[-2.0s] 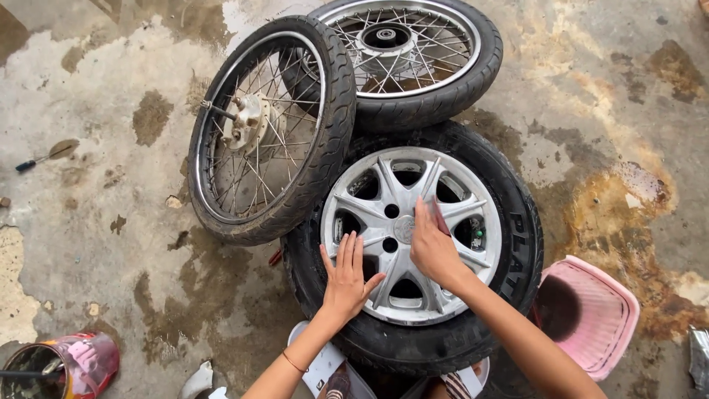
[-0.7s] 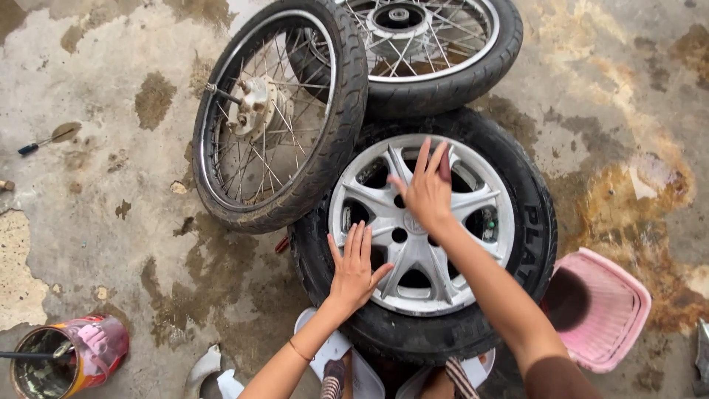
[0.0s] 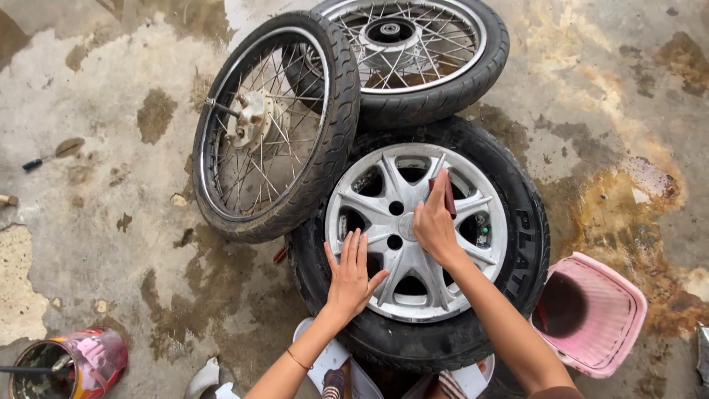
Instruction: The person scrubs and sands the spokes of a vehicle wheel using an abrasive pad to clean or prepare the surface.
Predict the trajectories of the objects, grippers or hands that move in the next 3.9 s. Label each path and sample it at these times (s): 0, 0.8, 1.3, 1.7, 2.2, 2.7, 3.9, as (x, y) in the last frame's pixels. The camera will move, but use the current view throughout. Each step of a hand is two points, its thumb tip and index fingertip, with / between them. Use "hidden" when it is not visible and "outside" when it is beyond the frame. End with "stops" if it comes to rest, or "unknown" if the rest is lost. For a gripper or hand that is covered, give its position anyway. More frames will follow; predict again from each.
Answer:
dark red abrasive pad: (448, 194) (424, 208) (525, 244) (568, 287) (564, 294) (572, 295) (408, 216)
right hand: (422, 209)/(443, 169) (413, 221)/(404, 196) (520, 254)/(557, 228) (579, 296)/(605, 289) (544, 294)/(572, 291) (583, 292)/(596, 288) (411, 236)/(400, 212)

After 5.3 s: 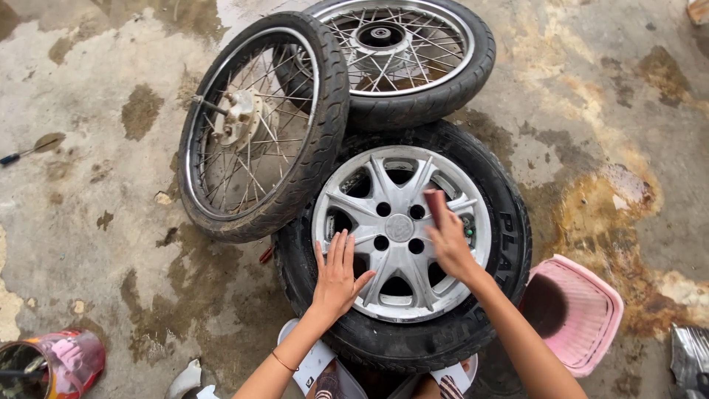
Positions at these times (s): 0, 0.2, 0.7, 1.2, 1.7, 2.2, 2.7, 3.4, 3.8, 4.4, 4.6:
dark red abrasive pad: (435, 206) (538, 231) (527, 289) (576, 269) (468, 196) (450, 195) (459, 191) (437, 180) (404, 217) (423, 200) (412, 198)
right hand: (428, 228)/(438, 198) (525, 249)/(535, 230) (518, 302)/(524, 278) (567, 278)/(571, 277) (467, 210)/(466, 212) (450, 206)/(451, 209) (454, 201)/(459, 201) (434, 193)/(436, 190) (402, 237)/(402, 215) (426, 212)/(422, 205) (410, 212)/(409, 204)

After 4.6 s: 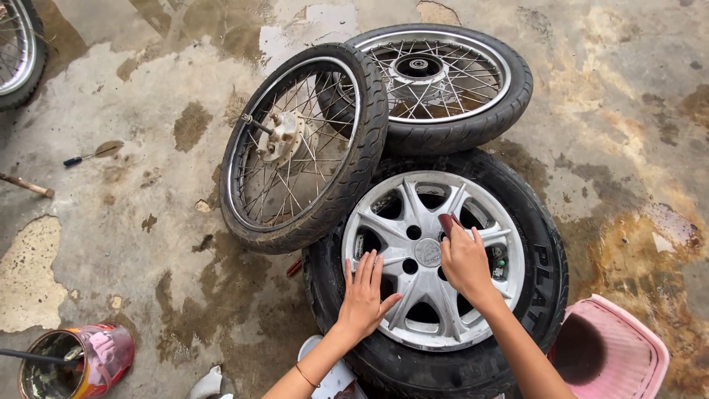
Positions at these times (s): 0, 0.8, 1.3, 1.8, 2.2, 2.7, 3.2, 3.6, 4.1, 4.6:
dark red abrasive pad: (448, 224) (448, 206) (439, 220) (442, 221) (441, 225) (433, 215) (434, 220) (431, 231) (417, 195) (562, 271)
right hand: (445, 237)/(443, 230) (430, 222)/(444, 198) (428, 243)/(435, 213) (427, 246)/(442, 214) (426, 248)/(439, 225) (413, 232)/(429, 206) (419, 238)/(430, 213) (419, 252)/(429, 223) (420, 211)/(418, 183) (551, 284)/(571, 260)

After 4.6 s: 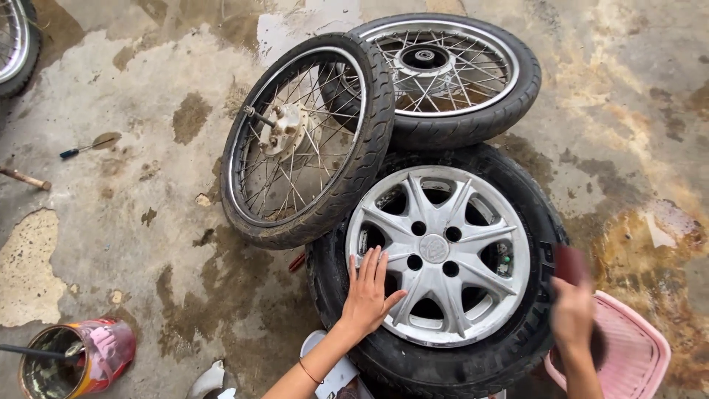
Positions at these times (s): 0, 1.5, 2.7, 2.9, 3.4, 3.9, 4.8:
dark red abrasive pad: (568, 266) (407, 180) (409, 185) (409, 176) (424, 210) (643, 325) (629, 327)
right hand: (557, 280)/(577, 255) (407, 196)/(404, 192) (404, 205)/(404, 203) (402, 195)/(400, 186) (413, 231)/(409, 224) (631, 329)/(637, 323) (629, 325)/(631, 314)

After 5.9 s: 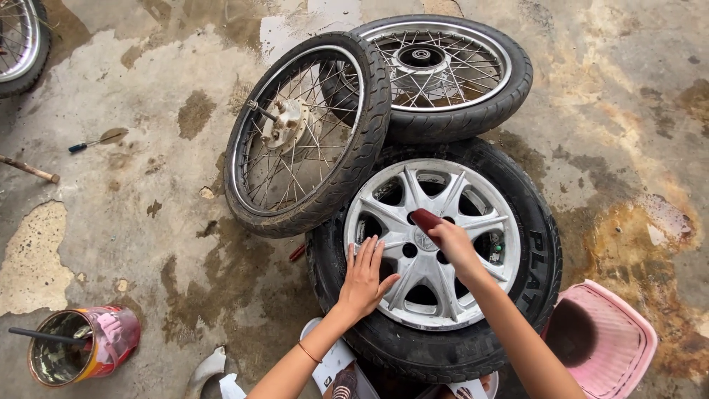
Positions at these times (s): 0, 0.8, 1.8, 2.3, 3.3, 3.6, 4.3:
dark red abrasive pad: (428, 223) (417, 212) (419, 208) (413, 190) (421, 185) (423, 202) (549, 337)
right hand: (429, 230)/(423, 221) (419, 229)/(414, 214) (413, 226)/(412, 205) (391, 213)/(398, 193) (405, 203)/(406, 180) (409, 224)/(406, 201) (545, 338)/(541, 352)

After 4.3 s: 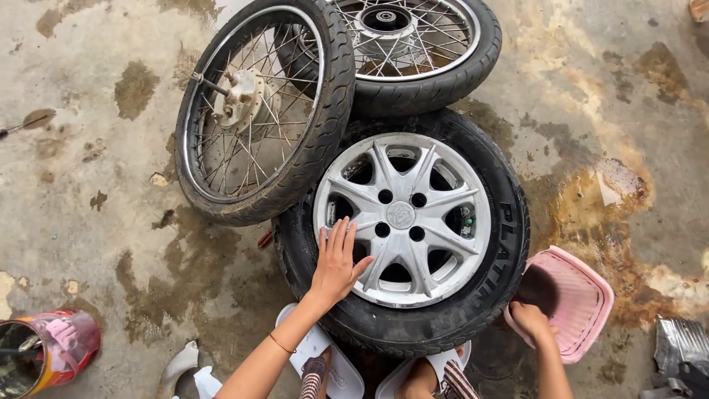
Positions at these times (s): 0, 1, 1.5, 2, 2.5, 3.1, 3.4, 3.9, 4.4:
dark red abrasive pad: (517, 300) (412, 167) (549, 257) (536, 292) (432, 202) (412, 218) (391, 271) (383, 239) (374, 253)
left hand: (374, 257)/(354, 224) (375, 257)/(345, 219) (373, 257)/(345, 220) (373, 257)/(346, 221) (364, 248)/(344, 218) (368, 251)/(347, 221) (367, 252)/(345, 220) (361, 248)/(337, 217) (361, 247)/(338, 217)
right hand: (514, 302)/(510, 314) (402, 184)/(408, 163) (551, 259)/(544, 252) (544, 287)/(535, 299) (428, 222)/(426, 206) (409, 239)/(405, 218) (398, 283)/(392, 275) (394, 256)/(384, 243) (379, 275)/(371, 261)

